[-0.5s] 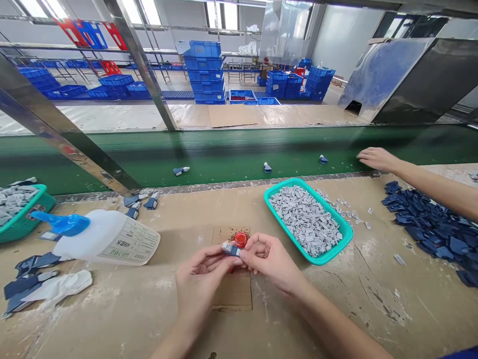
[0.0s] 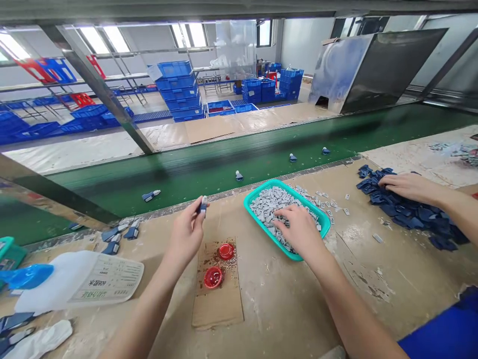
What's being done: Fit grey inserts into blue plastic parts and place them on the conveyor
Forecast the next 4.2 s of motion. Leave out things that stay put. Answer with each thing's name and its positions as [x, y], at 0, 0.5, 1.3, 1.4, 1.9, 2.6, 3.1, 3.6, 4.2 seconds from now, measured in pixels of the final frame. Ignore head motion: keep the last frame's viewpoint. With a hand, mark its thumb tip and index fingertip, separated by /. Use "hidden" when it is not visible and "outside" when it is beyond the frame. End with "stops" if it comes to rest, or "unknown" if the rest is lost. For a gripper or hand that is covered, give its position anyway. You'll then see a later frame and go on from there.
blue plastic part with grey tip: [202, 205] [184, 205] [137, 206] stops
blue plastic part with grey tip: [239, 176] [239, 176] [178, 239] [159, 259] [178, 278] [199, 277] [208, 279] [208, 193] [200, 185]
blue plastic part with grey tip: [293, 158] [293, 158] [293, 158] [293, 158] [293, 158] [293, 158] [293, 158] [293, 158] [229, 166]
small grey insert: hidden hidden [252, 226] [236, 244] [223, 255] [211, 274] [217, 283] hidden hidden
left hand: [205, 212]/[205, 197] [218, 181]/[213, 176] [186, 243]/[182, 229] [170, 261]/[164, 246] [193, 279]/[182, 271] [209, 284]/[198, 275] [217, 292]/[213, 273] [206, 199]/[208, 186] [231, 170]/[226, 167]
right hand: [276, 219]/[272, 215] [274, 217]/[270, 220] [256, 226]/[248, 227] [240, 242]/[235, 242] [223, 253]/[229, 258] [211, 273]/[219, 278] [211, 288]/[226, 271] [277, 221]/[278, 223] [269, 213]/[267, 216]

